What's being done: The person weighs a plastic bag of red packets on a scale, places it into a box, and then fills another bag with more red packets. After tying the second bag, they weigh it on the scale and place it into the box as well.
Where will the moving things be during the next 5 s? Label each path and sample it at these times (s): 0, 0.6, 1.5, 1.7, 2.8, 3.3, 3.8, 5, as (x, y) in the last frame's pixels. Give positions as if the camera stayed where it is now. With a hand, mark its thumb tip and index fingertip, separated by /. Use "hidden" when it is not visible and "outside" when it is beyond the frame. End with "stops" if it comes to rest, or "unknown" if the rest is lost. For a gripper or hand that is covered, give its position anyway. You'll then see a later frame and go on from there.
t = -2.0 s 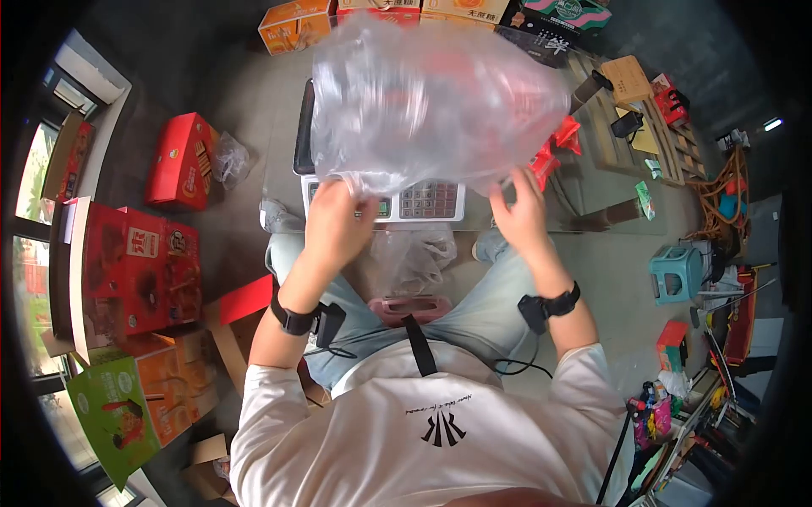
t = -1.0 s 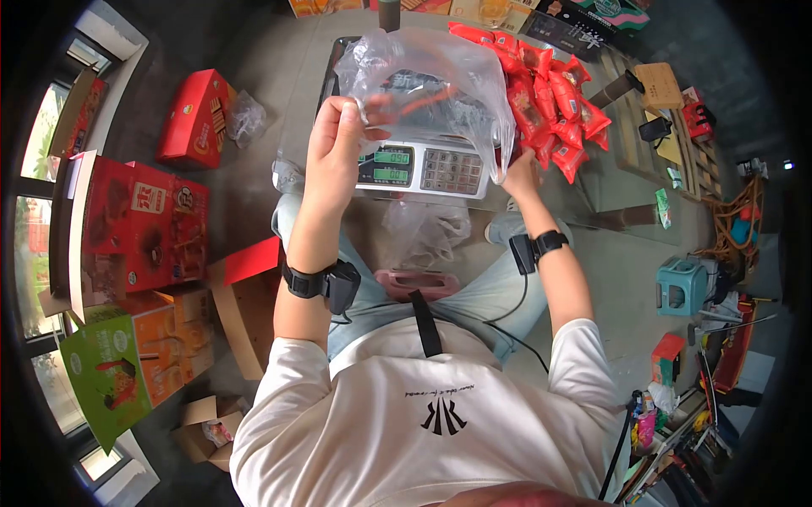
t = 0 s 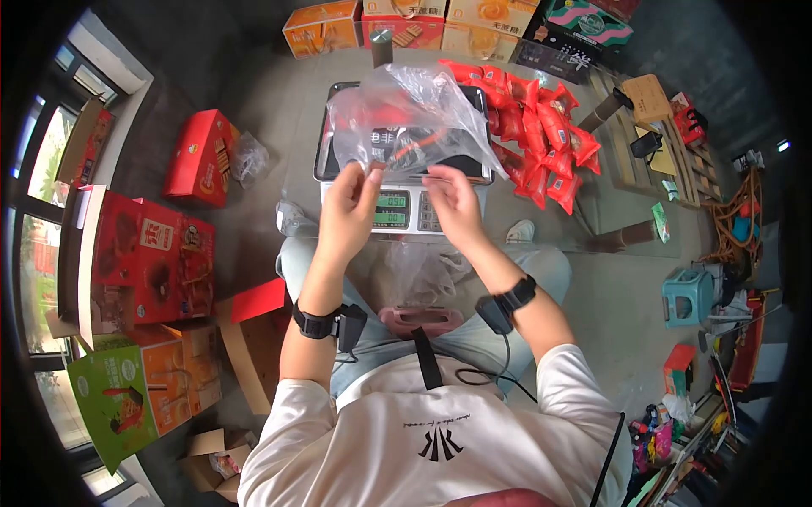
clear plastic bag: (409, 117) (395, 128) (393, 114) (388, 117) (390, 115) (381, 110) (391, 110) (379, 126)
red snack packet: (535, 180) (532, 171) (374, 121) (376, 137) (376, 137) (376, 137) hidden hidden
red snack packet: hidden hidden hidden (507, 166) (458, 194) (389, 125) (377, 134) hidden
red snack packet: (563, 190) (563, 190) (563, 190) (563, 190) (563, 190) (563, 190) (567, 182) (422, 123)
left hand: (377, 174)/(372, 188) (341, 164)/(345, 167) (372, 193)/(373, 167) (374, 193)/(372, 177) (378, 187)/(363, 142) (377, 196)/(371, 183) (371, 166)/(356, 128) (362, 180)/(359, 154)
right hand: (432, 188)/(438, 167) (519, 185)/(544, 183) (410, 135)/(422, 125) (412, 170)/(424, 150) (463, 225)/(475, 192) (415, 140)/(425, 123) (549, 186)/(574, 179) (430, 145)/(450, 123)

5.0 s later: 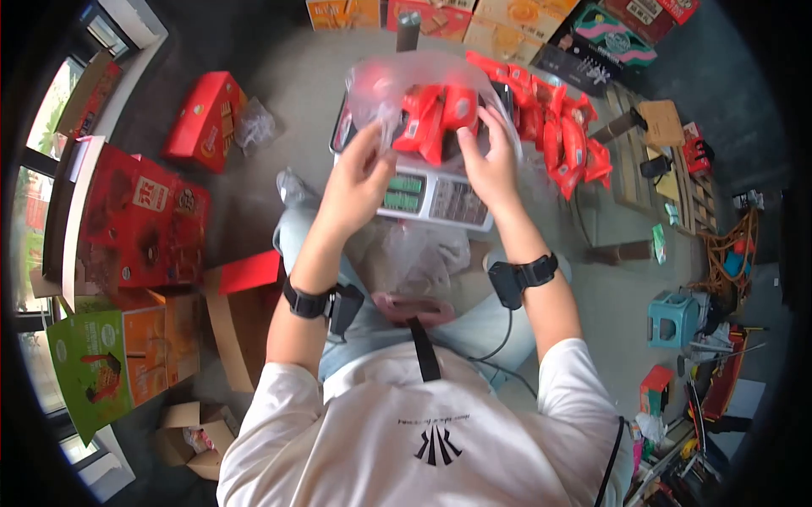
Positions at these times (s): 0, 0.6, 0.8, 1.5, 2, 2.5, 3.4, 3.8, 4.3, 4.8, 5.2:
clear plastic bag: (419, 104) (425, 120) (429, 122) (436, 122) (426, 123) (402, 113) (410, 122) (413, 130) (424, 116) (423, 134) (413, 139)
red snack packet: (553, 146) (553, 146) (553, 146) (550, 163) (554, 194) (430, 124) hidden hidden hidden hidden hidden
left hand: (393, 156)/(392, 129) (402, 166)/(393, 168) (404, 165)/(395, 166) (404, 148)/(401, 153) (398, 150)/(395, 152) (404, 162)/(395, 168) (404, 179)/(385, 167) (391, 164)/(380, 157) (394, 173)/(388, 171) (413, 200)/(403, 188) (436, 189)/(437, 177)
right hand: (464, 133)/(484, 114) (557, 177)/(579, 177) (557, 173)/(565, 175) (565, 178)/(549, 188) (541, 216)/(528, 217) (425, 122)/(426, 115) (511, 175)/(542, 165) (522, 161)/(534, 159) (517, 184)/(526, 183) (491, 205)/(499, 199) (463, 191)/(462, 185)

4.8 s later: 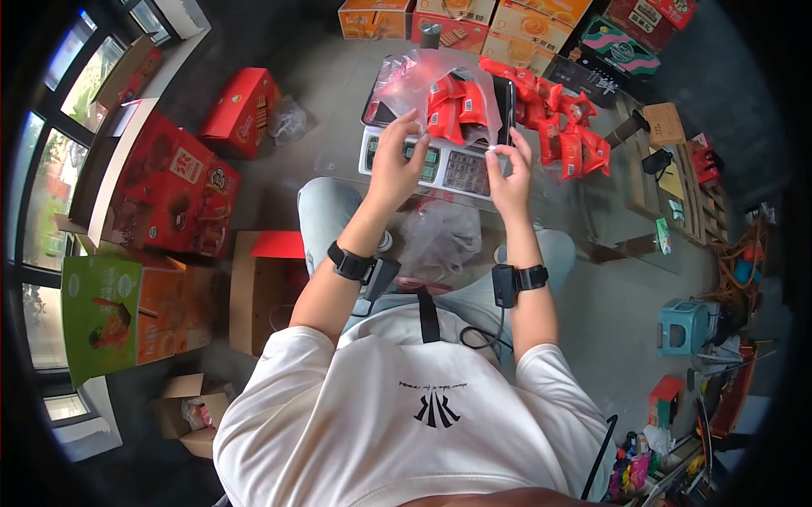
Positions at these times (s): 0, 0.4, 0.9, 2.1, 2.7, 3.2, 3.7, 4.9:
clear plastic bag: (435, 95) (429, 98) (437, 101) (447, 107) (444, 113) (444, 113) (444, 112) (445, 106)
left hand: (426, 140)/(419, 131) (444, 131)/(445, 123) (443, 128)/(441, 123) (445, 144)/(444, 143) (441, 153)/(437, 152) (435, 146)/(434, 149) (444, 147)/(443, 148) (406, 111)/(402, 113)
right hand: (490, 154)/(496, 151) (465, 136)/(464, 134) (450, 135)/(452, 129) (448, 166)/(450, 148) (446, 182)/(453, 169) (447, 172)/(452, 162) (450, 172)/(451, 164) (466, 151)/(470, 151)

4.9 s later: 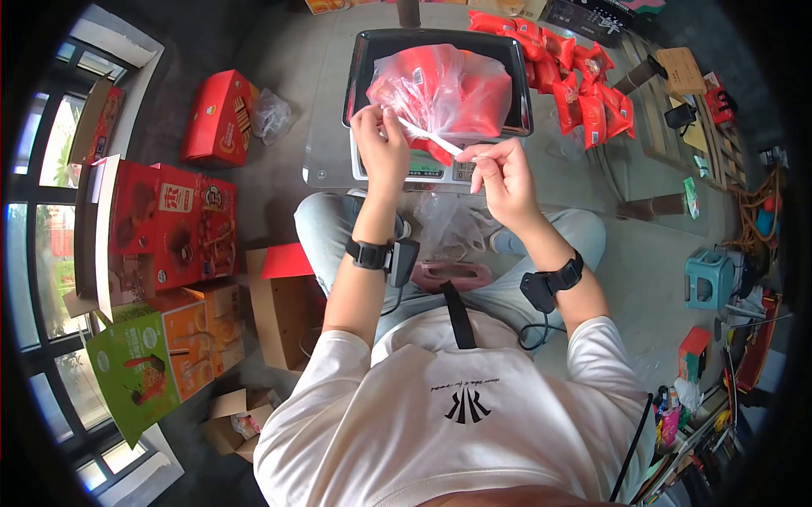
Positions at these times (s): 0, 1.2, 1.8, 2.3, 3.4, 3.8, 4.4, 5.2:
clear plastic bag: (440, 96) (439, 46) (448, 81) (444, 60) (447, 55) (447, 55) (446, 87) (414, 100)
left hand: (392, 111)/(387, 112) outside (420, 97)/(422, 107) (318, 125)/(328, 123) (432, 97)/(421, 90) (445, 95)/(437, 89) (416, 110)/(413, 105) (321, 113)/(342, 109)
right hand: (478, 162)/(483, 160) (528, 38)/(530, 40) (497, 131)/(499, 115) (566, 133)/(568, 126) (597, 178)/(595, 179) (590, 178)/(590, 179) (474, 111)/(478, 103) (485, 112)/(484, 112)

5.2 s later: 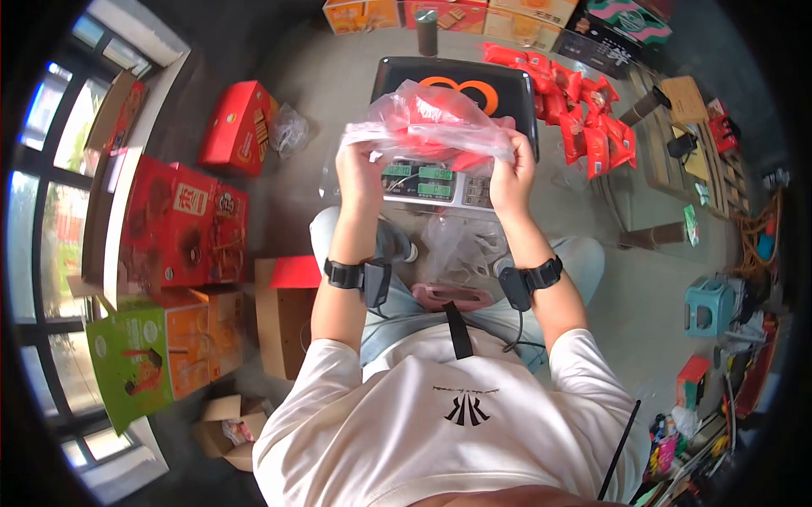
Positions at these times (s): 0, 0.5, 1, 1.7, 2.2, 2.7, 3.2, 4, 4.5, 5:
clear plastic bag: (431, 127) (253, 289) (279, 354) (307, 338) (279, 343) (405, 219) (471, 223) (437, 200) (432, 221) (440, 251)
left hand: (347, 132)/(366, 130) (200, 333)/(203, 312) (285, 352)/(293, 336) (291, 342)/(296, 336) (255, 344)/(259, 345) (328, 277)/(339, 276) (413, 239)/(405, 232) (439, 264)/(434, 225) (428, 270)/(426, 262) (430, 267)/(429, 268)
right hand: (495, 140)/(494, 141) (259, 260)/(259, 250) (259, 321)/(269, 320) (294, 323)/(318, 298) (300, 338)/(296, 314) (416, 201)/(374, 202) (533, 247)/(513, 200) (456, 272)/(425, 223) (449, 216)/(448, 228) (440, 264)/(433, 243)

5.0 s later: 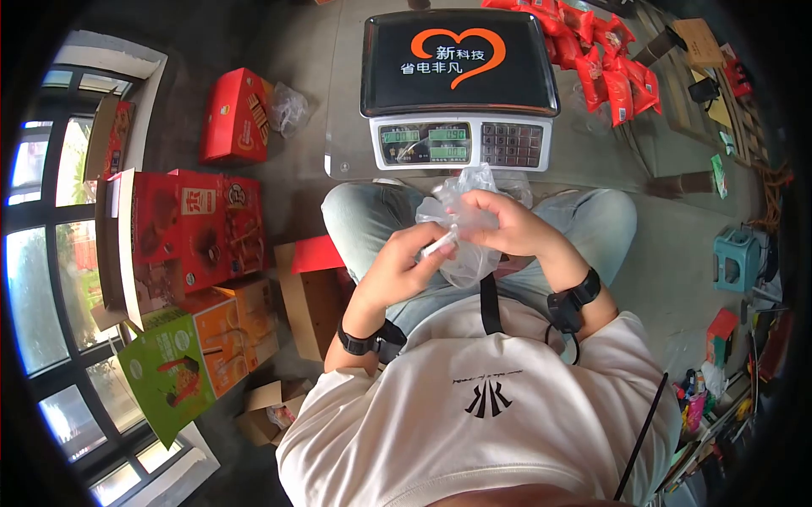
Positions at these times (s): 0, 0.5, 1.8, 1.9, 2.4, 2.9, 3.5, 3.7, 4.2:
clear plastic bag: (462, 228) (447, 204) (453, 43) (435, 62) (420, 86) (434, 103) (458, 73) (460, 68) (466, 71)
left hand: (452, 250)/(450, 250) (351, 194)/(369, 204) (356, 140)/(363, 145) (330, 146)/(340, 148) (346, 134)/(281, 106) (364, 137)/(333, 131) (380, 145)/(366, 147) (398, 145)/(385, 145) (451, 155)/(443, 157)
right hand: (463, 242)/(453, 219) (539, 151)/(530, 152) (582, 117)/(583, 98) (600, 119)/(597, 92) (565, 172)/(563, 134) (565, 129)/(572, 105) (586, 103)/(598, 70) (592, 86)/(612, 71) (584, 102)/(603, 92)

